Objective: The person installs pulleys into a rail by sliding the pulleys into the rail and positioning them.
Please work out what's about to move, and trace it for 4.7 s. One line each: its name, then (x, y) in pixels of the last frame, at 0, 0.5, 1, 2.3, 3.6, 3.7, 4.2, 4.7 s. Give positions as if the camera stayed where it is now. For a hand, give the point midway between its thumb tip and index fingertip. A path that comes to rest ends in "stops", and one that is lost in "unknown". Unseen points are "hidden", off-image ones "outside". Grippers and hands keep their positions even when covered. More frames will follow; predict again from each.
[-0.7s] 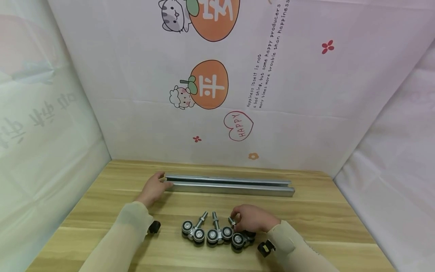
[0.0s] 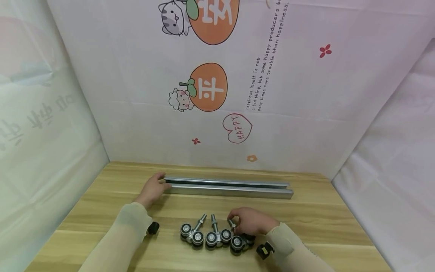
metal four-wheel pulley with bolt: (239, 240) (246, 242) (252, 241) (260, 231) (258, 226) stops
right hand: (234, 227) (240, 230) (247, 230) (258, 213) (262, 214) (262, 215) stops

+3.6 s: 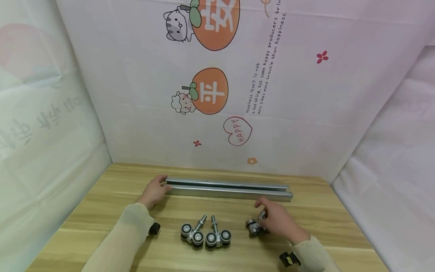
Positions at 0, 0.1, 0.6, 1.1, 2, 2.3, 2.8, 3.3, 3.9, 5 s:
metal four-wheel pulley with bolt: (257, 226) (257, 226) (257, 226) (257, 225) (262, 225) (263, 225) (271, 221) (277, 218) (288, 214) (306, 205)
right hand: (261, 214) (261, 216) (263, 215) (264, 216) (269, 216) (270, 216) (277, 213) (284, 209) (296, 204) (314, 196)

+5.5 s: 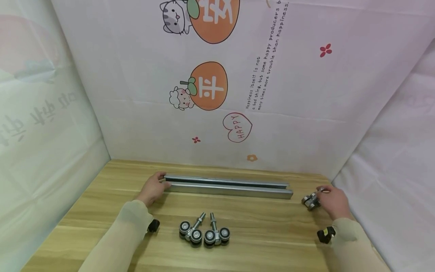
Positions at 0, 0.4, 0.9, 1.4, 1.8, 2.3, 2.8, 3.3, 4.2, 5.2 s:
metal four-wheel pulley with bolt: (312, 199) (313, 198) (312, 196) (312, 196) (310, 195) (305, 194) (301, 193) (299, 192) stops
right hand: (322, 191) (323, 189) (323, 187) (322, 187) (321, 187) (315, 186) (311, 185) (308, 184) (305, 183) (298, 183)

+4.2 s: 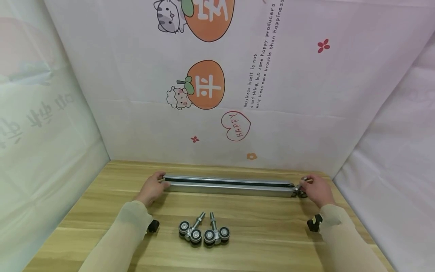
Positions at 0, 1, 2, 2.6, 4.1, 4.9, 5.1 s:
metal four-wheel pulley with bolt: (299, 190) (296, 189) (292, 186) (282, 182) (240, 180) (214, 177) (210, 177)
right hand: (305, 182) (298, 181) (294, 181) (284, 181) (243, 179) (217, 177) (212, 177)

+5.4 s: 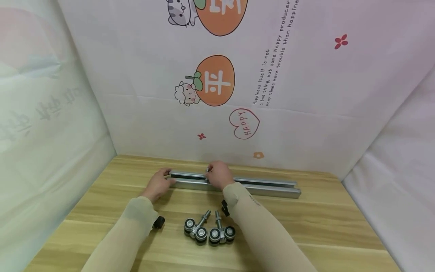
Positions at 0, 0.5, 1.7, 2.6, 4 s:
metal four-wheel pulley with bolt: (208, 174) (192, 172) (174, 172) stops
right hand: (210, 174) (194, 173) (178, 171) (201, 159) (233, 193)

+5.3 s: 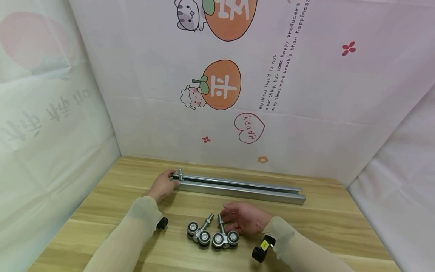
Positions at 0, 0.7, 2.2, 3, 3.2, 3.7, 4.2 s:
metal four-wheel pulley with bolt: (224, 236) (226, 237) (232, 239) (242, 237) (244, 236) (250, 233) (251, 228)
right hand: (227, 209) (225, 214) (231, 220) (241, 216) (244, 214) (251, 212) (253, 212)

